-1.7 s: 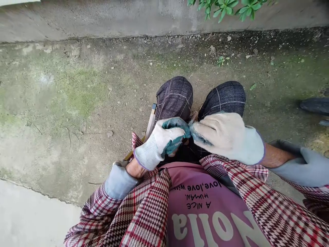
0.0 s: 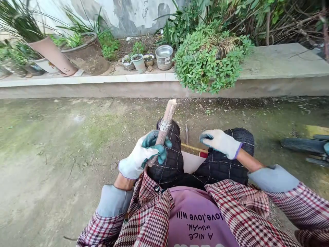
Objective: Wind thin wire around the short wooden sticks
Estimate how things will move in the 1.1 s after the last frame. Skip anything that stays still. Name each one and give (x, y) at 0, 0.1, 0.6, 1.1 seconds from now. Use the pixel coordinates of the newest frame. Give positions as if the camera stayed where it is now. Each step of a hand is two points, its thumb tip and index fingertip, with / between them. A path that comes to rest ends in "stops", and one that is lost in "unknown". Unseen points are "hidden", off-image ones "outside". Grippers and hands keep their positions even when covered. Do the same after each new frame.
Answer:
short wooden stick: (162, 132) (160, 130) (168, 127) (171, 119)
thin metal wire: (165, 126) (161, 122) (170, 122) (174, 116)
left hand: (166, 148)/(164, 141) (166, 141)/(163, 138) (170, 135)/(168, 121) (167, 116)/(180, 125)
right hand: (203, 140)/(200, 142) (199, 146)/(198, 149) (207, 122)/(197, 114) (188, 117)/(182, 120)

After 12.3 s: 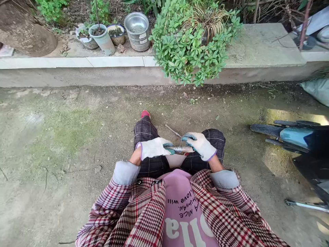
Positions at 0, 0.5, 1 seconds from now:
short wooden stick: (177, 149) (170, 140) (169, 125)
thin metal wire: (177, 149) (174, 140) (172, 127)
right hand: (184, 140)/(182, 141) (180, 147)/(177, 147) (178, 144)/(176, 146)

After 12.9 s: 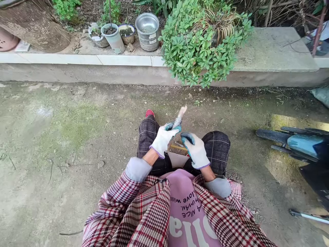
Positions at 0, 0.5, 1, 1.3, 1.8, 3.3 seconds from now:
short wooden stick: (176, 122) (181, 128) (188, 131) (198, 128) (190, 140) hidden
thin metal wire: (177, 122) (180, 125) (185, 124) (194, 126) (183, 137) (182, 149)
left hand: (183, 128)/(178, 129) (189, 132)/(184, 131) (182, 131)/(184, 128) (184, 142)/(185, 144) (178, 141)/(179, 143) (178, 140)/(178, 141)
right hand: (183, 139)/(180, 136) (184, 141)/(185, 135) (190, 138)/(188, 141) (200, 133)/(195, 134) (196, 145)/(198, 146) unknown

